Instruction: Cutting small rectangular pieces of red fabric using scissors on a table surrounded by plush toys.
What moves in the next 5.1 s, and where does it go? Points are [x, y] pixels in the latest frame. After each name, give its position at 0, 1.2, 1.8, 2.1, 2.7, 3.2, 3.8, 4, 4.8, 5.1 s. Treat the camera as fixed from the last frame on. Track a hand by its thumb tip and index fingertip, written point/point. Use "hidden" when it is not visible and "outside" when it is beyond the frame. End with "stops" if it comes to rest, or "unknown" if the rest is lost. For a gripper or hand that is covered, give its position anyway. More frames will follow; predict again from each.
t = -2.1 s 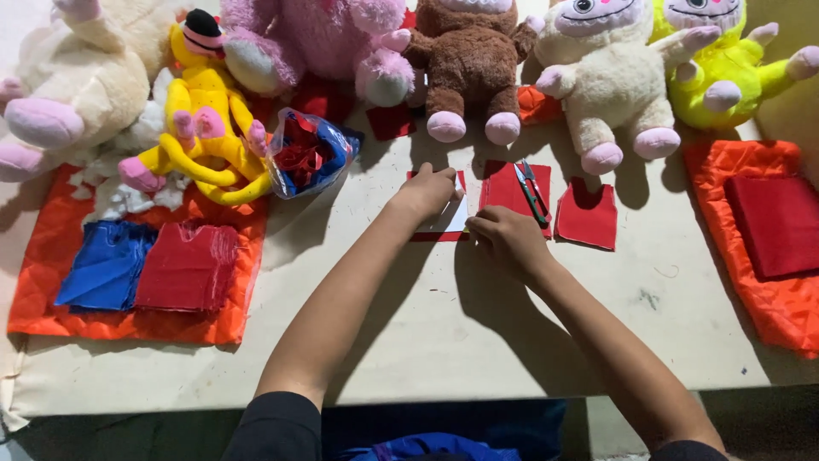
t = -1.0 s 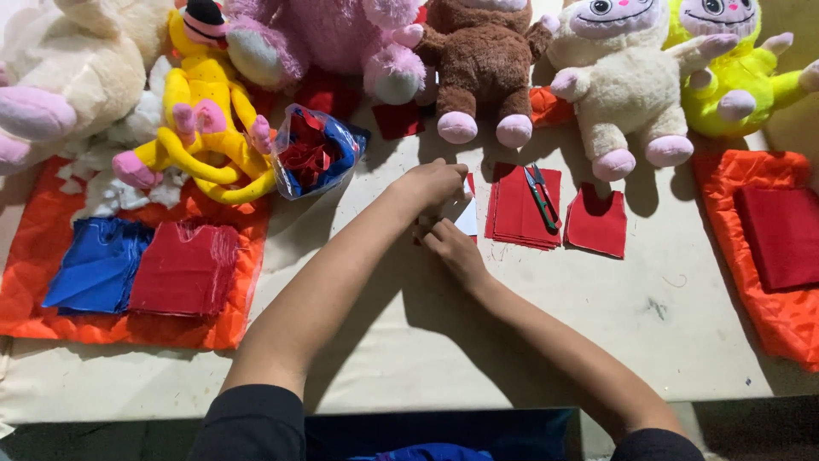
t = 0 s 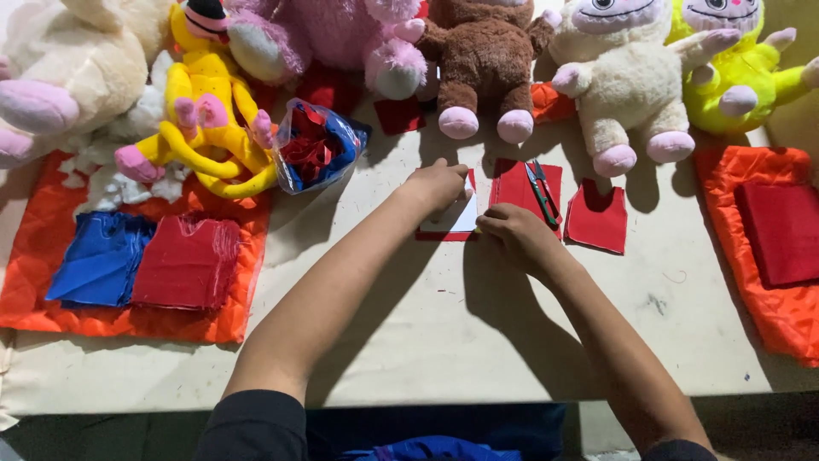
left hand: [433, 211]/[451, 199] [472, 237]/[465, 230] [470, 232]/[465, 214] [470, 229]/[459, 202] [477, 237]/[469, 214] [469, 232]/[465, 244] [469, 235]/[465, 244] [471, 235]/[468, 243] [474, 236]/[472, 240] [476, 237]/[474, 240]
right hand: [487, 234]/[478, 230] [432, 175]/[436, 176] [432, 174]/[429, 162] [467, 153]/[464, 140] [464, 148]/[460, 133] [428, 195]/[419, 192] [422, 215]/[420, 209] [422, 212]/[419, 208] [422, 190]/[420, 189] [424, 182]/[422, 182]

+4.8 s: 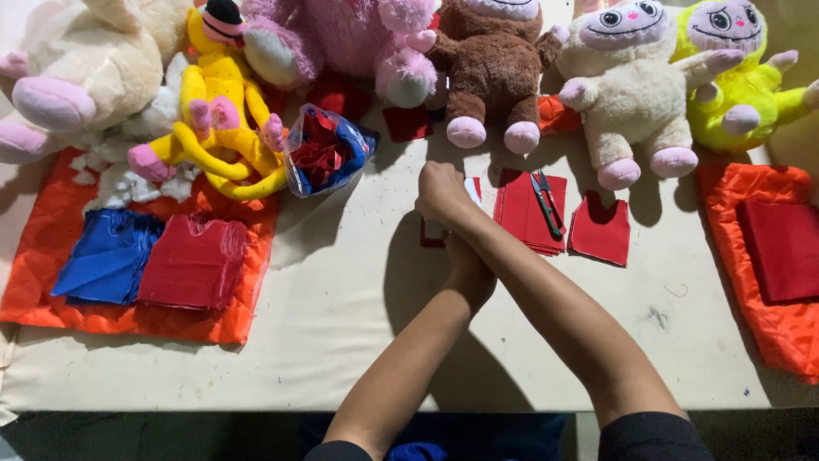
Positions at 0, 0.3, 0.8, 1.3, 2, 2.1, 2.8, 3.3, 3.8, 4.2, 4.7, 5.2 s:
white paper template: [436, 228] [436, 228] [436, 228] [436, 228] [436, 228] [436, 228] [438, 216] [372, 227] stops
chalk-marked red fabric piece: [433, 238] [433, 238] [433, 238] [433, 238] [433, 238] [433, 238] [433, 238] [433, 238] [433, 238] [458, 213] [456, 205] [455, 218]
yellow-green tailor's chalk: hidden hidden hidden hidden hidden hidden [489, 174] [473, 180] [414, 190] [367, 199] stops
black thread snips: [548, 205] [548, 205] [548, 205] [548, 205] [548, 205] [548, 205] [548, 205] [548, 205] [552, 191] [545, 198] [503, 189] [504, 197]
left hand: [479, 246]/[477, 250] [482, 247]/[479, 250] [483, 247]/[481, 246] [482, 233]/[477, 230] [484, 250]/[475, 235] [484, 245]/[475, 230] [468, 228]/[463, 208] [463, 191]/[460, 173] [376, 203]/[376, 198] [461, 201]/[419, 187] [452, 193]/[437, 178] [450, 197]/[449, 185]
right hand: [430, 198]/[428, 198] [431, 191]/[429, 190] [431, 188]/[428, 186] [437, 175]/[437, 172] [434, 180]/[436, 178] [431, 188]/[427, 185] [491, 166]/[489, 158] [484, 181]/[482, 168] [546, 186]/[555, 182] [544, 204]/[545, 195] [507, 196]/[501, 195] [476, 202]/[489, 194]

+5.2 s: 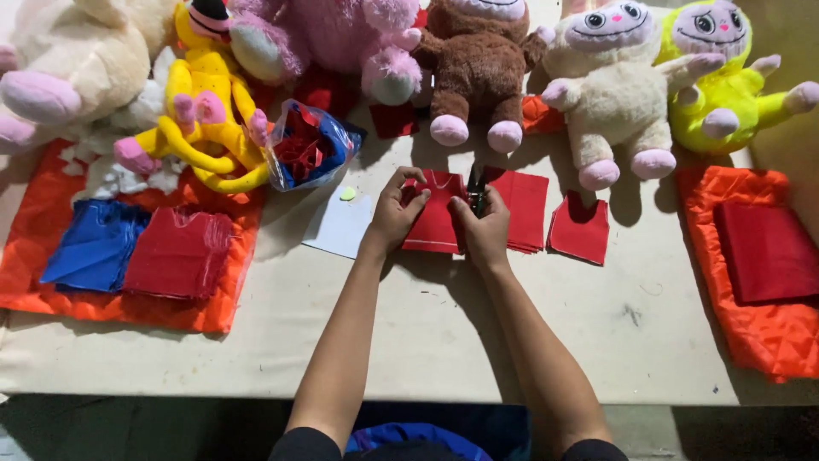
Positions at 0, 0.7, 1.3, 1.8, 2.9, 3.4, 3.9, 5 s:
chalk-marked red fabric piece: [434, 213] [426, 201] [419, 191] [425, 197] [428, 195] [431, 195] [434, 197] [436, 203]
black thread snips: [477, 192] [471, 193] [463, 194] [462, 198] [461, 197] [462, 197] [462, 197] [469, 193]
left hand: [429, 192]/[427, 179] [421, 198]/[436, 180] [431, 185]/[424, 165] [440, 194]/[433, 170] [442, 195]/[432, 170] [445, 197]/[434, 169] [448, 201]/[437, 171] [454, 208]/[447, 178]
right hand: [454, 196]/[467, 189] [463, 195]/[457, 192] [468, 186]/[452, 200] [463, 189]/[450, 206] [464, 187]/[450, 202] [460, 185]/[450, 207] [465, 185]/[455, 200] [472, 181]/[460, 201]

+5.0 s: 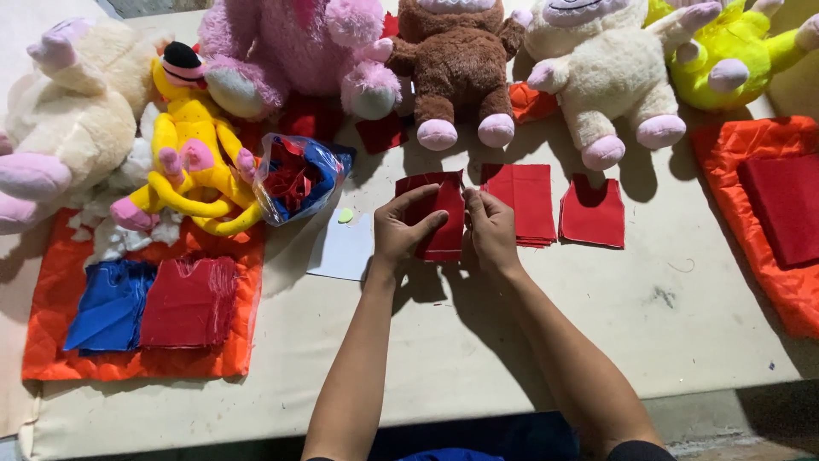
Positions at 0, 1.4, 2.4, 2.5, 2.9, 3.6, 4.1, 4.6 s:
chalk-marked red fabric piece: [434, 213] [395, 206] [412, 210] [413, 229] [413, 221] [427, 189] [396, 187] [403, 186]
black thread snips: [467, 196] [463, 204] [315, 163] [321, 154] [470, 172] [474, 190] [448, 197] [444, 203]
small red fabric scrap: hidden [437, 199] [285, 149] hidden hidden hidden hidden hidden
left hand: [452, 216]/[439, 185] [406, 206]/[392, 178] [401, 218]/[402, 210] [404, 223]/[402, 218] [423, 226]/[417, 184] [443, 209]/[420, 163] [416, 191]/[397, 170] [430, 200]/[406, 163]
right hand: [465, 184]/[457, 207] [443, 208]/[452, 191] [316, 173]/[311, 164] [315, 160]/[306, 146] [451, 172]/[457, 187] [450, 185]/[462, 196] [453, 183]/[442, 212] [444, 197]/[438, 217]

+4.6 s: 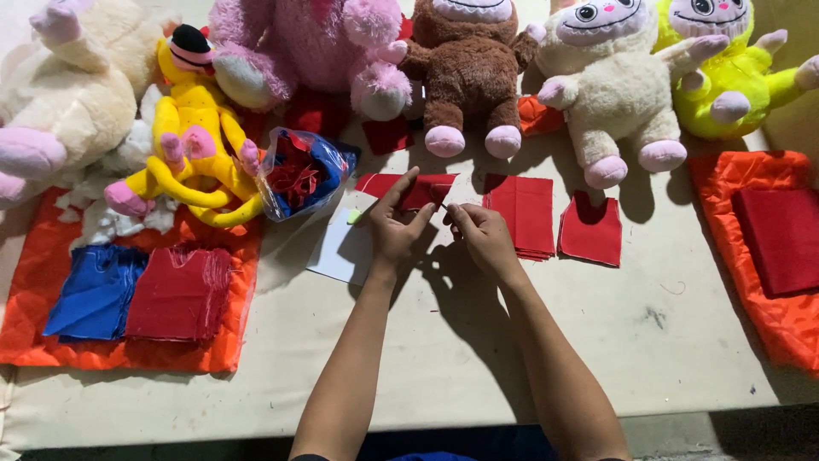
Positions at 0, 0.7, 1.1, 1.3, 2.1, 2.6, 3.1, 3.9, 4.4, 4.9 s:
black thread snips: [449, 211] [448, 209] [447, 209] [448, 209] [449, 204] [451, 203] [450, 203] [447, 204] [447, 203] [476, 194]
left hand: [436, 207]/[415, 168] [434, 206]/[404, 163] [438, 208]/[405, 161] [435, 207]/[401, 160] [428, 199]/[409, 169] [437, 204]/[413, 172] [442, 206]/[413, 176] [445, 208]/[412, 180] [444, 207]/[411, 180] [428, 208]/[423, 180]
right hand: [450, 205]/[442, 224] [451, 207]/[445, 229] [451, 204]/[442, 225] [452, 204]/[443, 223] [453, 201]/[441, 222] [454, 199]/[442, 219] [455, 200]/[441, 223] [449, 201]/[440, 223] [453, 202]/[441, 224] [477, 197]/[456, 189]

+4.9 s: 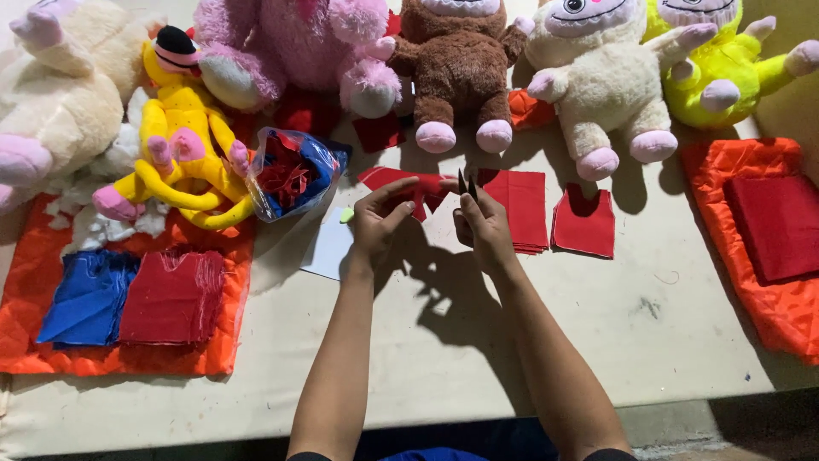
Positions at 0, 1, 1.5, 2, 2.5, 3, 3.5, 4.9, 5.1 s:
chalk-marked red fabric piece: [412, 190] [419, 180] [422, 183] [425, 183] [428, 187] [432, 189] [434, 192] [433, 178] [435, 183]
black thread snips: [467, 190] [445, 207] [437, 201] [441, 202] [444, 204] [445, 205] hidden [473, 194] [478, 197]
left hand: [420, 204]/[414, 176] [420, 191]/[410, 174] [430, 197]/[419, 177] [432, 199]/[422, 177] [435, 203]/[423, 177] [441, 208]/[429, 180] [440, 220]/[433, 188] [339, 180]/[338, 175] [314, 163]/[308, 156]
right hand: [468, 192]/[447, 185] [453, 198]/[439, 227] [446, 201]/[438, 224] [447, 202]/[441, 223] [446, 201]/[438, 222] [447, 201]/[444, 229] [442, 205]/[445, 234] [452, 195]/[461, 214] [460, 194]/[454, 197]

